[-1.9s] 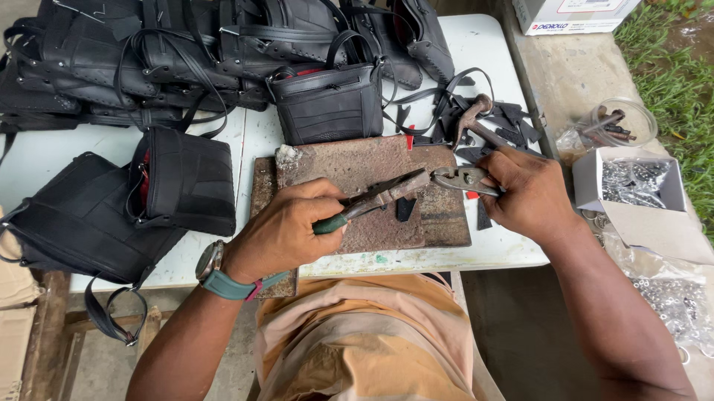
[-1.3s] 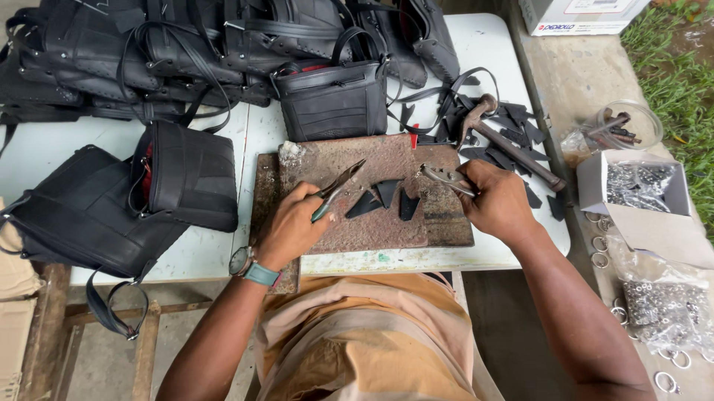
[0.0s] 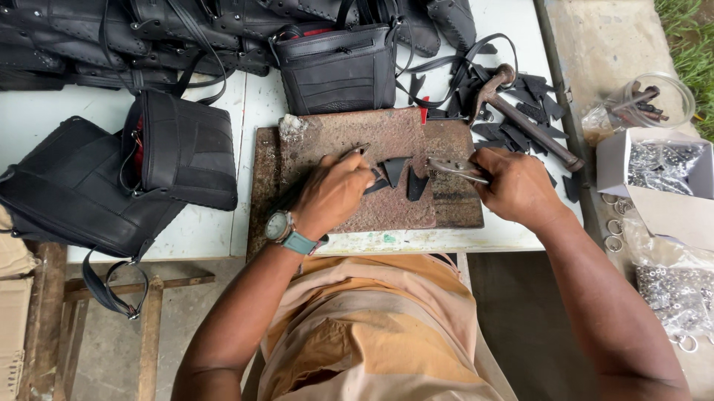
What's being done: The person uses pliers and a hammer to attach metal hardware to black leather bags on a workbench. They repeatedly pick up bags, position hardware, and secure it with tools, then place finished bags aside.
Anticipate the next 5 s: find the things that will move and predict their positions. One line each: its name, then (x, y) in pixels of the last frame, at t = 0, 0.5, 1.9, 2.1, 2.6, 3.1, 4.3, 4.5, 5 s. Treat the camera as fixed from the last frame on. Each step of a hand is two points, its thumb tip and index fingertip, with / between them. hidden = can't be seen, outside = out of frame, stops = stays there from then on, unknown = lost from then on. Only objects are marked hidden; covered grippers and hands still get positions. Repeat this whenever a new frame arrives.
steel slip-joint pliers: (466, 172) (489, 177) (475, 154) (471, 153) (476, 166) (476, 169) (466, 169) (464, 169) (456, 158)
black leather zipper tab: (416, 185) (426, 181) hidden (407, 151) (418, 160) hidden (409, 149) (408, 146) (405, 140)
left hand: (367, 182)/(370, 184) (416, 197)/(423, 199) (428, 145)/(430, 131) (431, 139)/(428, 127) (440, 162)/(445, 136) (442, 162)/(441, 151) (424, 148)/(423, 137) (422, 146)/(423, 138) (422, 134)/(422, 126)
right hand: (475, 181)/(475, 165) (496, 188)/(501, 180) (473, 166)/(484, 160) (469, 165)/(480, 159) (481, 172)/(477, 159) (474, 175)/(474, 162) (456, 186)/(465, 200) (456, 184)/(462, 193) (455, 162)/(462, 164)

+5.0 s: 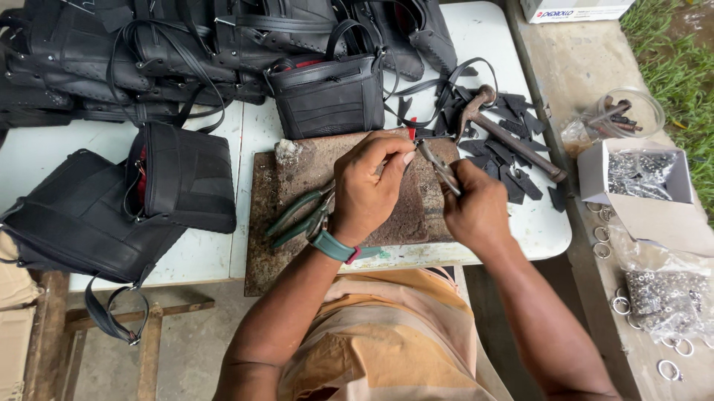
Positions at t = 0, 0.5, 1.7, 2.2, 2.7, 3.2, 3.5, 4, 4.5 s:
steel slip-joint pliers: (445, 174) (443, 176) (441, 174) (451, 176) (454, 179) (453, 182) (443, 175) (448, 182) (437, 156)
left hand: (410, 152)/(409, 145) (402, 155)/(406, 148) (412, 154)/(411, 142) (405, 150)/(404, 142) (411, 160)/(409, 152) (408, 165)/(409, 158) (414, 150)/(414, 144) (410, 159)/(417, 152) (407, 138)/(410, 129)
right hand: (443, 177)/(451, 179) (436, 190)/(443, 197) (436, 178)/(447, 179) (456, 189)/(463, 172) (461, 193)/(469, 172) (462, 194)/(475, 189) (441, 181)/(445, 184) (435, 197)/(442, 207) (437, 170)/(437, 170)

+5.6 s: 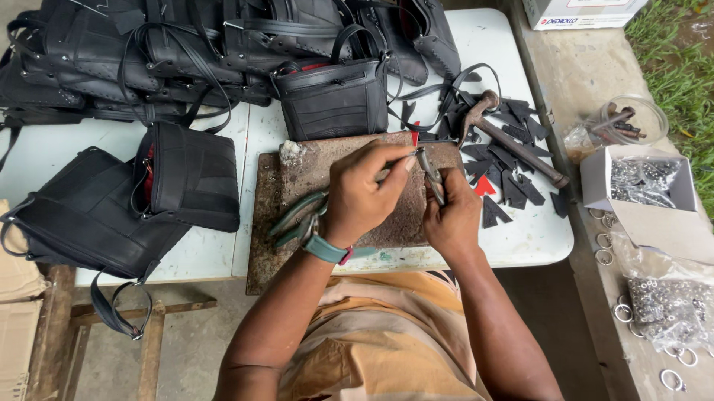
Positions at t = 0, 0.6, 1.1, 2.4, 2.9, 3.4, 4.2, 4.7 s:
steel slip-joint pliers: (434, 180) (430, 187) (437, 184) (479, 197) (464, 199) (471, 204) (442, 209) (441, 204)
black leather zipper tab: (393, 165) hidden hidden (451, 186) (438, 190) (443, 200) (419, 199) (416, 195)
black leather bag with red lining: (332, 99) (332, 99) (332, 99) (332, 99) (339, 94) (364, 137) (366, 193) (350, 175)
left hand: (408, 164)/(406, 149) (398, 164)/(398, 152) (403, 170)/(408, 153) (315, 80)/(313, 67) (337, 94)/(316, 86) (346, 153)/(342, 133) (339, 141)/(331, 135) (308, 11)/outside
right hand: (432, 182)/(437, 182) (421, 193)/(434, 181) (433, 194)/(447, 180) (467, 193)/(471, 205) (455, 197)/(456, 206) (452, 201)/(459, 209) (401, 211)/(416, 189) (403, 208)/(420, 184)

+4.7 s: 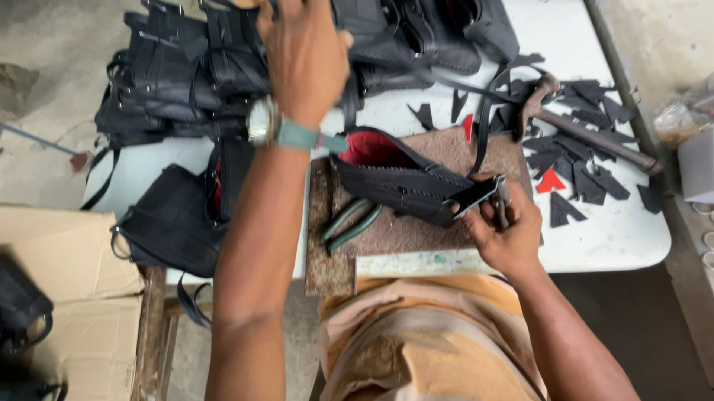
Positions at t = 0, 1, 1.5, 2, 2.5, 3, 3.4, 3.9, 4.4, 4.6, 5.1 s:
steel slip-joint pliers: (502, 203) (498, 184) (503, 206) (491, 204) (491, 202) (505, 205) (502, 198) (495, 193) (518, 204) stops
black leather zipper tab: (473, 194) (469, 176) (462, 202) (443, 198) (448, 197) (453, 195) (456, 194) hidden hidden hidden hidden
black leather bag with red lining: (402, 178) (418, 182) (415, 187) (391, 187) (387, 186) (398, 187) (403, 194) (410, 186) (427, 185) stops
left hand: (354, 15)/outside (430, 160)/(434, 152) (428, 166)/(431, 146) (433, 182)/(441, 176) (433, 189)/(436, 188) (442, 199)/(450, 197) (465, 203)/(451, 170) (452, 183)/(456, 168) (459, 198)/(462, 184) (464, 199)/(465, 186) (463, 193)/(463, 180)
right hand: (459, 208)/(477, 182) (458, 192)/(476, 167) (483, 209)/(528, 147) (506, 215)/(526, 147) (518, 217)/(526, 150) (531, 219)/(526, 152) (514, 210)/(532, 163) (508, 212)/(517, 156) (535, 222)/(544, 149) (537, 223)/(544, 143) (545, 210)/(538, 154)

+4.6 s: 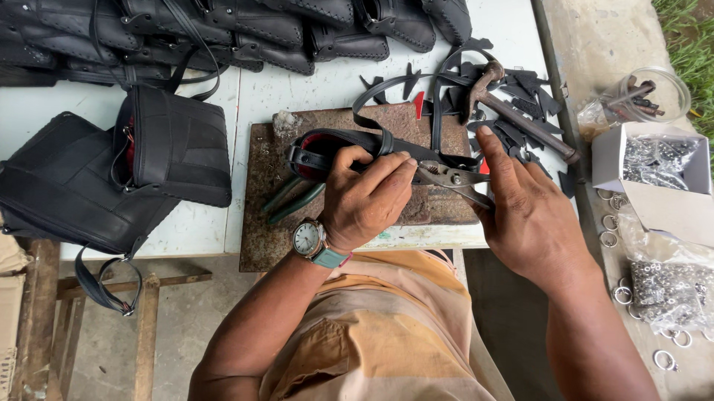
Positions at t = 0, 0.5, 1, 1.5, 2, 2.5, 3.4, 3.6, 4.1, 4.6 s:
steel slip-joint pliers: (462, 182) (458, 180) (454, 199) (459, 171) (442, 170) (441, 173) (424, 164) (424, 165) (427, 167) (416, 150)
black leather bag with red lining: (377, 156) (377, 152) (380, 163) (368, 158) (365, 158) (364, 158) (353, 151) (354, 152) (357, 155) (352, 149)
left hand: (410, 176)/(412, 162) (410, 170)/(411, 157) (399, 183)/(404, 174) (386, 180)/(388, 172) (380, 179)/(382, 171) (379, 178)/(383, 169) (360, 170)/(367, 162) (363, 174)/(367, 166) (363, 176)/(373, 168) (357, 157)/(359, 150)
right hand: (475, 202)/(488, 124) (482, 190)/(480, 136) (460, 221)/(485, 221) (487, 176)/(491, 164) (477, 180)/(473, 166) (473, 197)/(470, 180) (450, 179)/(449, 165) (452, 180)/(449, 163) (449, 182)/(457, 163) (433, 163)/(447, 157)

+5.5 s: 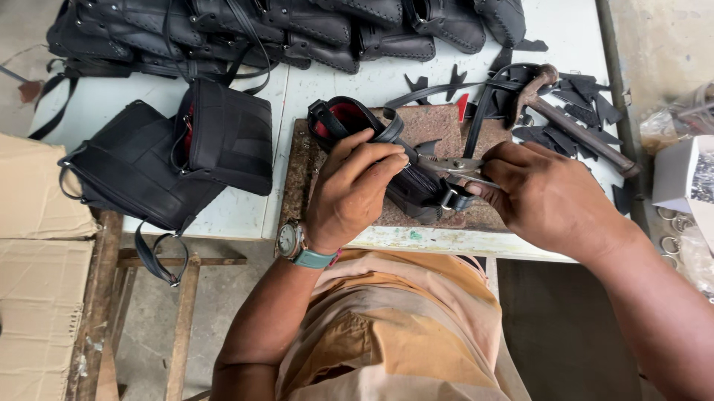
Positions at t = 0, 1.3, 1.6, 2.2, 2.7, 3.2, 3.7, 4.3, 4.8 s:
steel slip-joint pliers: (465, 168) (477, 151) (476, 155) (472, 155) (547, 141) (556, 195) stops
black leather zipper tab: hidden (417, 154) (415, 155) (413, 153) (411, 154) (396, 153) (417, 148) (443, 146) hidden
black leather bag with red lining: (385, 159) (397, 153) (395, 154) (394, 155) (388, 153) (393, 155) (404, 150) (426, 131) (378, 29)
left hand: (386, 169)/(401, 157) (413, 158)/(417, 149) (413, 159)/(416, 150) (412, 158)/(415, 150) (407, 156)/(410, 147) (377, 140)/(393, 110) (391, 153)/(388, 115) (402, 133)/(399, 73) (351, 38)/outside
right hand: (484, 192)/(486, 176) (499, 162)/(502, 147) (500, 164)/(507, 154) (502, 166)/(504, 156) (551, 163)/(573, 177) (543, 210)/(591, 183) (498, 399)/(696, 291) (480, 147)/(481, 87) (567, 71)/(570, 33)

